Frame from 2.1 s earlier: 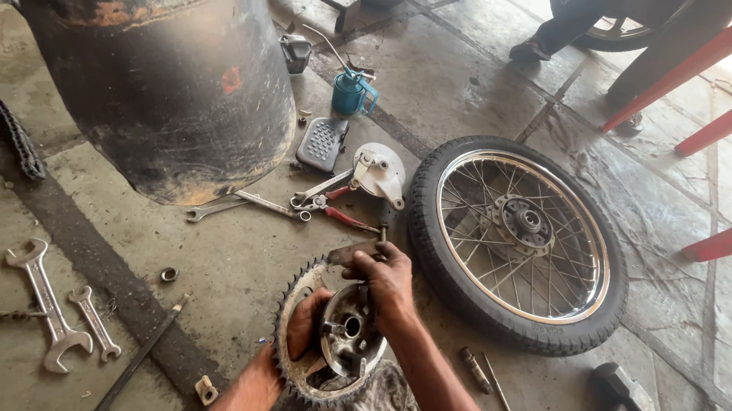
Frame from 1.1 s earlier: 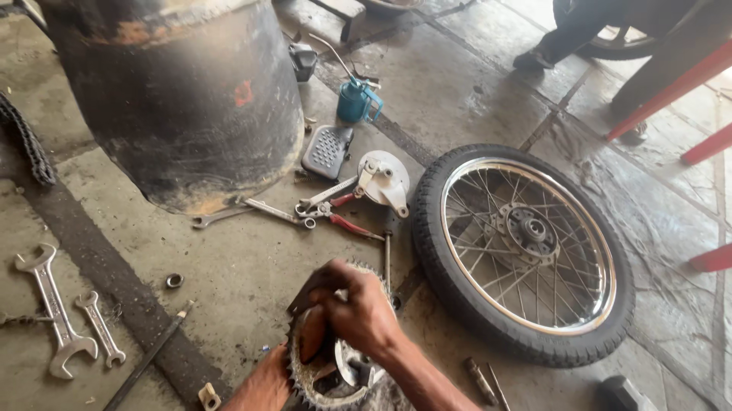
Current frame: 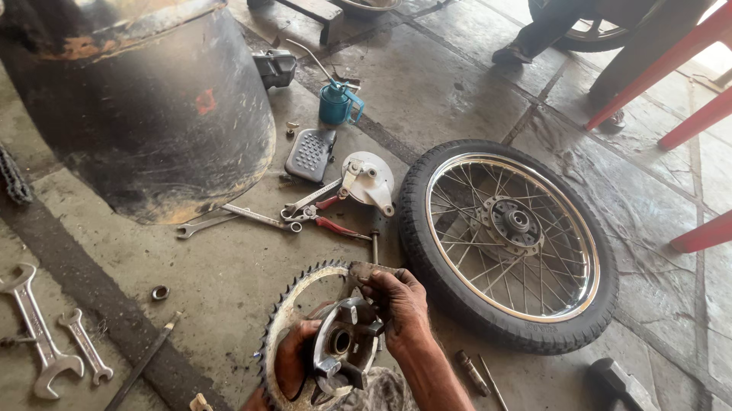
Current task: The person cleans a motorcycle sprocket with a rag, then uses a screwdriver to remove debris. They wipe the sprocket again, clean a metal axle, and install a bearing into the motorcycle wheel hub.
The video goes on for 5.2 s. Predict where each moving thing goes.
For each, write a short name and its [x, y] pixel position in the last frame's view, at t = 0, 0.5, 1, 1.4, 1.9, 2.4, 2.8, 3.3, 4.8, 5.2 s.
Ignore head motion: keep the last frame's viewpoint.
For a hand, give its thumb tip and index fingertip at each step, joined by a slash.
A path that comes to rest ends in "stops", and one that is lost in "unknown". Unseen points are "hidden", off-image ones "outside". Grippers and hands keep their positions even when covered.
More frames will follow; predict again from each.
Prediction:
toothed metal sprocket with hub: [326, 337] [306, 335] [301, 335] [287, 310] [301, 270] [263, 258] [227, 258] stops
short flat saw blade scraper: [367, 272] [367, 254] [357, 262] [361, 294] [390, 292] [391, 296] [353, 281] [329, 301] [288, 353] [237, 398]
left hand: [316, 322]/[340, 313] [282, 311]/[318, 315] [264, 299]/[312, 315] [265, 280]/[306, 283] [323, 260]/[303, 250] [289, 269]/[274, 220] [315, 270]/[304, 246] [319, 305]/[321, 310] [286, 346]/[278, 343] [329, 368]/[311, 341]
right hand: [373, 273]/[379, 272] [379, 249]/[363, 242] [363, 262]/[344, 253] [371, 290]/[352, 275] [396, 293]/[397, 276] [400, 294]/[401, 283] [369, 271]/[363, 275] [363, 278]/[360, 288] [356, 326]/[358, 320] [370, 304]/[393, 284]

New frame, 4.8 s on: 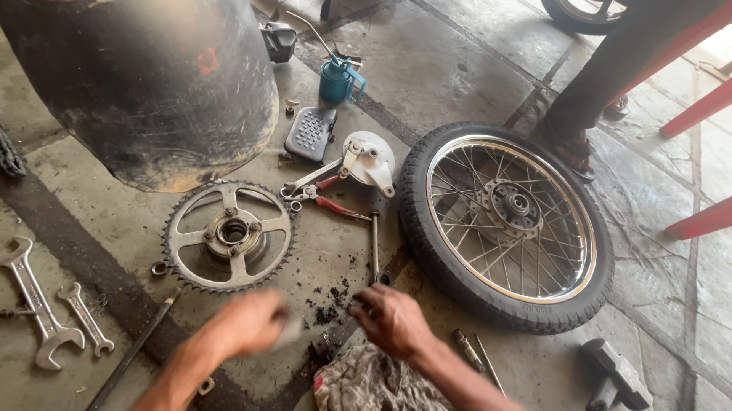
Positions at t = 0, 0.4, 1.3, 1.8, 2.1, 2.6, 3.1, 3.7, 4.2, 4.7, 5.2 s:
short flat saw blade scraper: [288, 331] [238, 373] [238, 373] [238, 373] [238, 373] [238, 373] hidden hidden hidden hidden hidden
dirty grey and red rag: [374, 382] [374, 382] [383, 375] [360, 373] [346, 371] [322, 368] [293, 376] [286, 365] stops
long steel axle bolt: [376, 263] [376, 263] [396, 228] [405, 249] stops
dark flat ring washer: [383, 277] [381, 281] [412, 304] [430, 316] stops
clump of black greasy debris: [329, 307] [329, 307] [329, 307] [329, 307] [329, 307] [292, 297] [330, 336] [339, 296] [312, 277] [319, 270] [322, 276]
left hand: [285, 325]/[277, 322] [327, 347]/[310, 320] [312, 348]/[309, 329] [312, 367]/[313, 352] [307, 373]/[310, 359] [294, 381]/[298, 374] [306, 336]/[318, 294] [332, 272]/[344, 279] [308, 259]/[315, 264] [306, 240]/[319, 253] [315, 276]/[322, 270]
right hand: [356, 308]/[358, 301] [369, 286]/[393, 268] [401, 268]/[394, 256] [300, 302]/[329, 262] [333, 319]/[362, 281] [288, 287]/[290, 256] [349, 342]/[339, 328] [359, 290]/[340, 285] [309, 324]/[331, 296] [310, 340]/[298, 306] [346, 333]/[346, 327]

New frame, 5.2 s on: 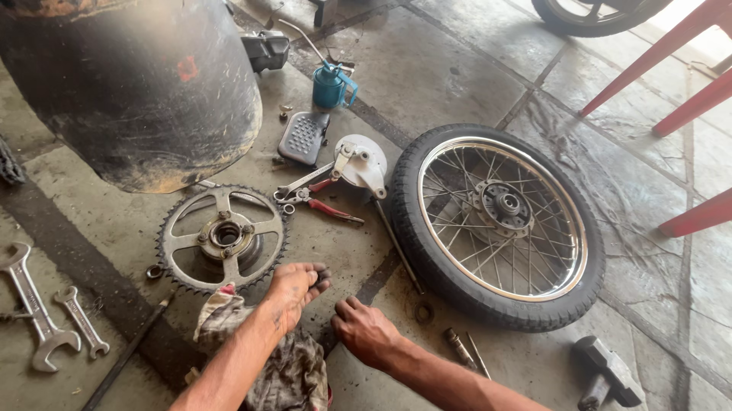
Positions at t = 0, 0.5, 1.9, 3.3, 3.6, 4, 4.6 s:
dirty grey and red rag: [274, 356] [274, 356] [274, 356] [361, 284] [481, 250] [455, 227] [418, 222]
clump of black greasy debris: [320, 275] [340, 281] [344, 274] hidden hidden hidden hidden
left hand: [314, 276]/[322, 270] [331, 263]/[343, 267] [339, 266]/[337, 249] [367, 255]/[366, 250] [421, 162]/[441, 170] [386, 175]/[427, 177] [375, 206]/[402, 206]
right hand: [345, 331]/[345, 326] [354, 276]/[346, 269] [356, 277]/[347, 271] [375, 238]/[363, 227] [430, 222]/[419, 184] [466, 202]/[462, 171] [411, 227]/[402, 218]

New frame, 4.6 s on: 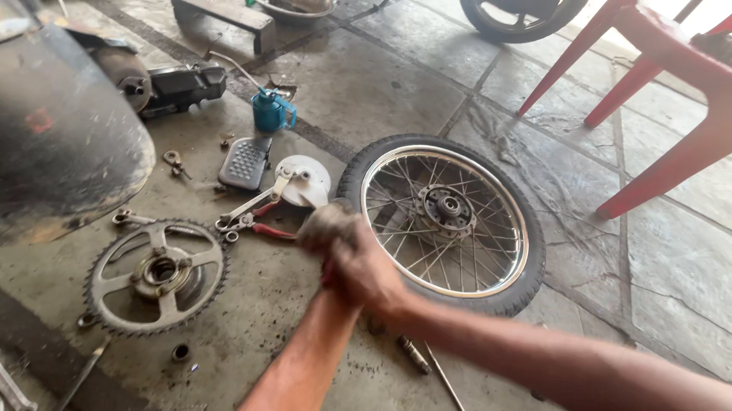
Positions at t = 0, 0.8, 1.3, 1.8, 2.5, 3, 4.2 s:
dirty grey and red rag: [329, 234] [343, 207] [400, 225] [376, 245] [450, 243] [401, 243] [443, 209]
short metal sleeve axle: [414, 355] [414, 355] [414, 355] [414, 355] hidden hidden [398, 228]
left hand: [322, 219]/[352, 216] [365, 192]/[372, 199] [372, 189]/[391, 205] [356, 197]/[394, 210] [403, 356]/[417, 344] [391, 237]/[398, 235] [373, 223]/[376, 238]
right hand: [350, 237]/[344, 229] [372, 201]/[358, 213] [388, 213]/[403, 167] [384, 231]/[383, 188] [422, 226]/[444, 219] [413, 239]/[413, 228] [464, 209]/[446, 198]

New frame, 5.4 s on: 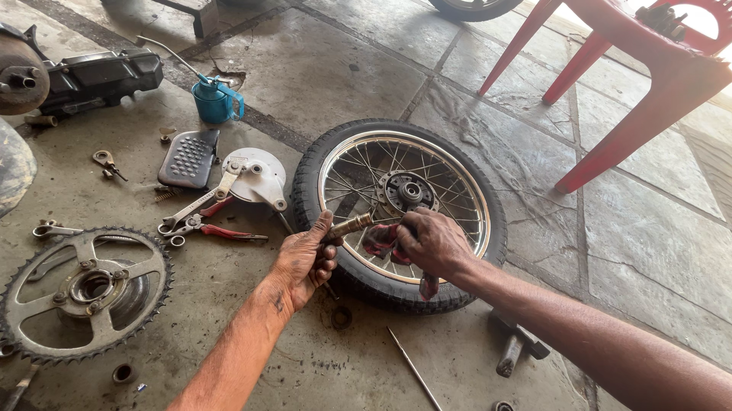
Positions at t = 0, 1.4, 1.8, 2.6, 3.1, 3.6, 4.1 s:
dirty grey and red rag: [398, 247] [417, 251] [369, 248] [430, 225] [414, 219] [416, 224] [414, 227]
short metal sleeve axle: [348, 226] [328, 216] [343, 225] [354, 229] stops
left hand: [327, 213]/[335, 242] [332, 229]/[330, 224] [363, 246]/[354, 218] [342, 237]/[342, 218] [346, 241]/[346, 221] stops
right hand: [399, 228]/[405, 235] [408, 226]/[392, 233] [362, 228]/[357, 222] [435, 195]/[443, 196] [432, 194]/[425, 195] [430, 198]/[422, 198] [428, 201]/[418, 202]

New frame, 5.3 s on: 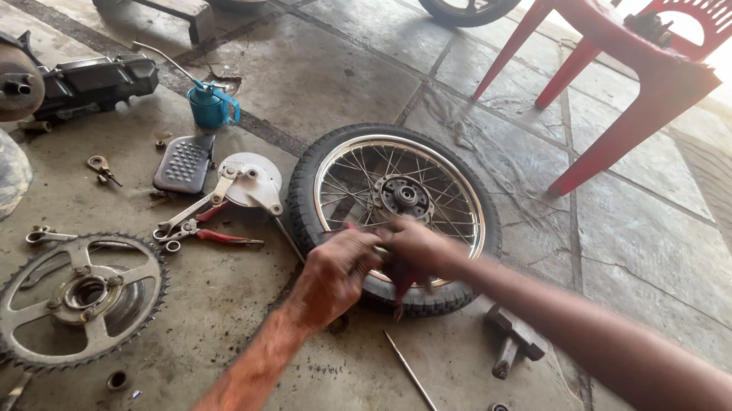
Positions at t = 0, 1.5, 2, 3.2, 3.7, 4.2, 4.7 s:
dirty grey and red rag: [400, 265] [357, 223] [374, 238] [356, 238] [398, 256] [422, 279] [422, 279]
short metal sleeve axle: [375, 245] [352, 243] [357, 226] hidden [367, 225] [352, 219] [356, 218]
left hand: [379, 258]/[383, 246] [356, 261]/[360, 246] [366, 243]/[389, 242] [346, 231]/[351, 252] [354, 223]/[357, 215] [332, 208]/[337, 208] [330, 217]/[332, 214]
right hand: [382, 242]/[384, 246] [372, 228]/[361, 230] [363, 228]/[370, 260] [372, 259]/[368, 243] [399, 249]/[396, 245] [376, 225]/[369, 214] [382, 230]/[380, 217]

